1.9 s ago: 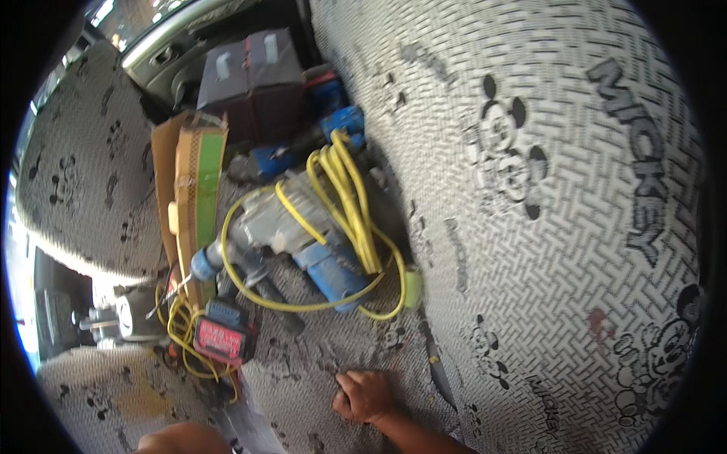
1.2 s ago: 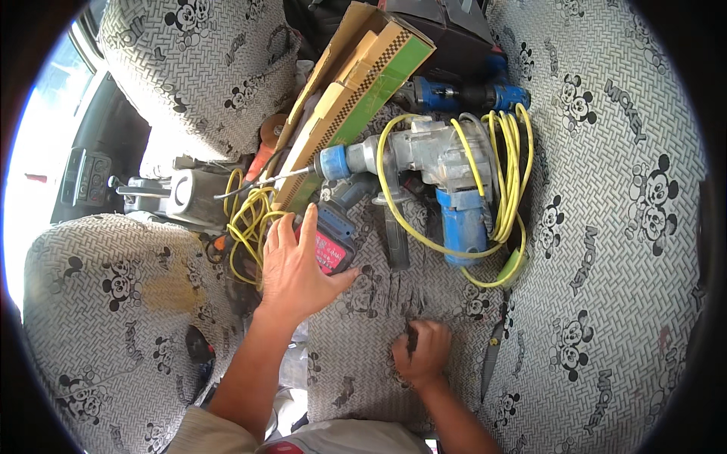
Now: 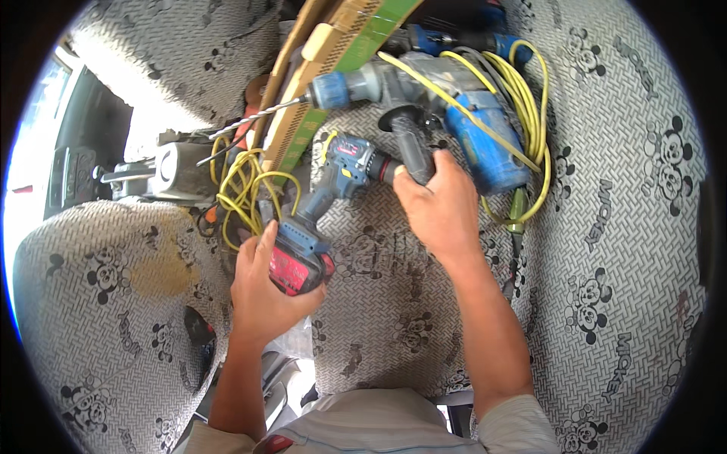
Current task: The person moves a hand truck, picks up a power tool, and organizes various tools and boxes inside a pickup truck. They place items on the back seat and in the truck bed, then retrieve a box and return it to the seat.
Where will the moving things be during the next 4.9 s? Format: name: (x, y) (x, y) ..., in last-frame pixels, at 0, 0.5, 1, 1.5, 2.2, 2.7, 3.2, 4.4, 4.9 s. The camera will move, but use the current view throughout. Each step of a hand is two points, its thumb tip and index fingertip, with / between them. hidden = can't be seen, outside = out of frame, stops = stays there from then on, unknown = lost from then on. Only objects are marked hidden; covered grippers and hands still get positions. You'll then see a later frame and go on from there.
blue and yellow cordless drill with red battery: (324, 197) (276, 268) (322, 295) (349, 284) (355, 296) (379, 274) (400, 236) (417, 147) (527, 111)
gray and blue rotary hammer with yellow cord: (437, 91) (434, 116) stops
left hand: (314, 291)/(271, 226) (288, 350)/(259, 304) (265, 361)/(324, 337) (288, 307)/(326, 303) (290, 275)/(341, 265) (293, 263)/(344, 251) (307, 283)/(322, 238) (269, 178)/(306, 159) (358, 226)/(362, 213)
right hand: (399, 171)/(427, 175) (444, 219)/(445, 216) (359, 292)/(319, 278) (359, 263)/(339, 256) (339, 315)/(334, 269) (373, 288)/(362, 245) (389, 234)/(380, 210) (381, 176)/(389, 152) (460, 117)/(471, 107)

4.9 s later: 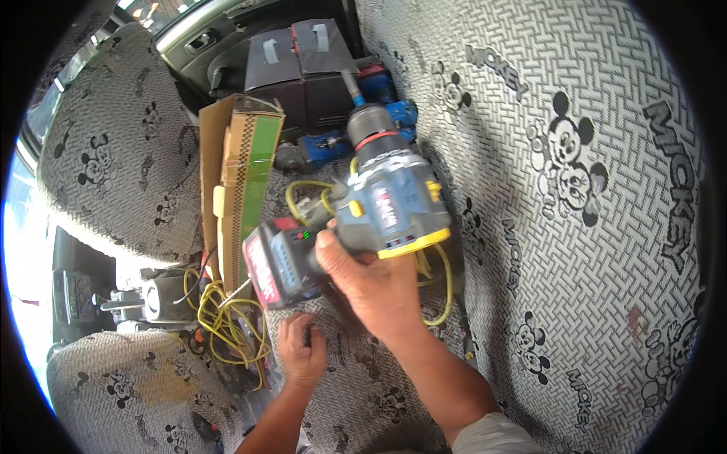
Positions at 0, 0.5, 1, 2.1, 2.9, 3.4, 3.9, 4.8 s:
blue and yellow cordless drill with red battery: (354, 227) (370, 151) (368, 110) (319, 115) (300, 143) (306, 156) stops
right hand: (321, 243)/(333, 226) (339, 151)/(347, 160) (348, 102)/(354, 112) (285, 126)/(299, 137) (278, 155)/(295, 150) (298, 222)/(314, 195) (431, 161)/(435, 151) (372, 103)/(390, 104)

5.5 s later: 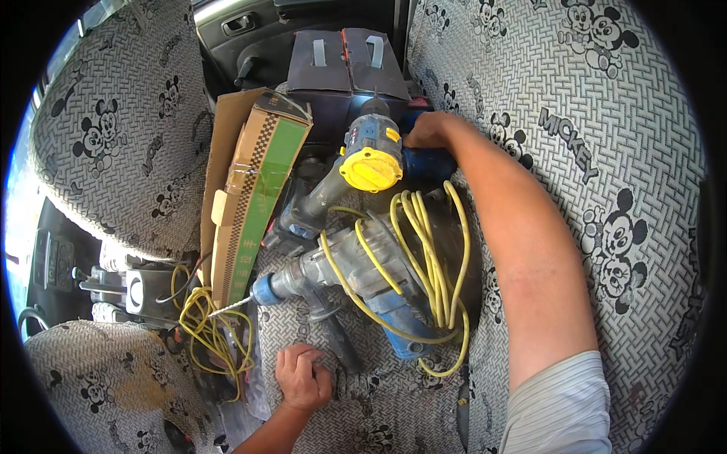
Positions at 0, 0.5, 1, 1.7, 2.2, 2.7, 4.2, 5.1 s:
left hand: (314, 367)/(318, 356) (315, 366)/(318, 356) (324, 363)/(325, 352) (330, 357)/(326, 349) stops
right hand: (409, 145)/(418, 133) (403, 146)/(417, 137) (431, 122)/(441, 129) (384, 446)/(394, 431) (392, 437)/(397, 425) (388, 440)/(393, 427) (386, 447)/(392, 430) (382, 445)/(389, 427)

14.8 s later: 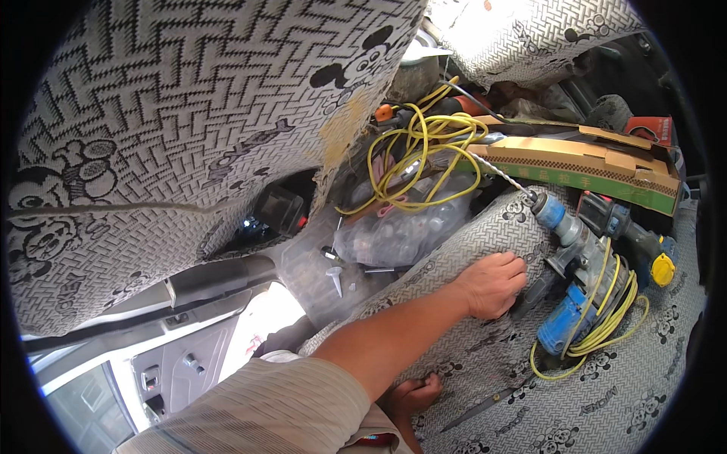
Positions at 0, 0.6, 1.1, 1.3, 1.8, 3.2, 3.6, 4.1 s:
left hand: (510, 296)/(517, 286) (510, 299)/(519, 286) (509, 298)/(517, 285) (509, 298)/(517, 287) (507, 291)/(516, 284) (501, 285)/(511, 279) (498, 287)/(509, 280) (494, 288)/(508, 282)
right hand: (421, 382)/(432, 376) (419, 383)/(431, 377) (418, 382)/(430, 376) (417, 382)/(429, 376) (412, 378)/(426, 372) (631, 377)/(641, 373) unknown

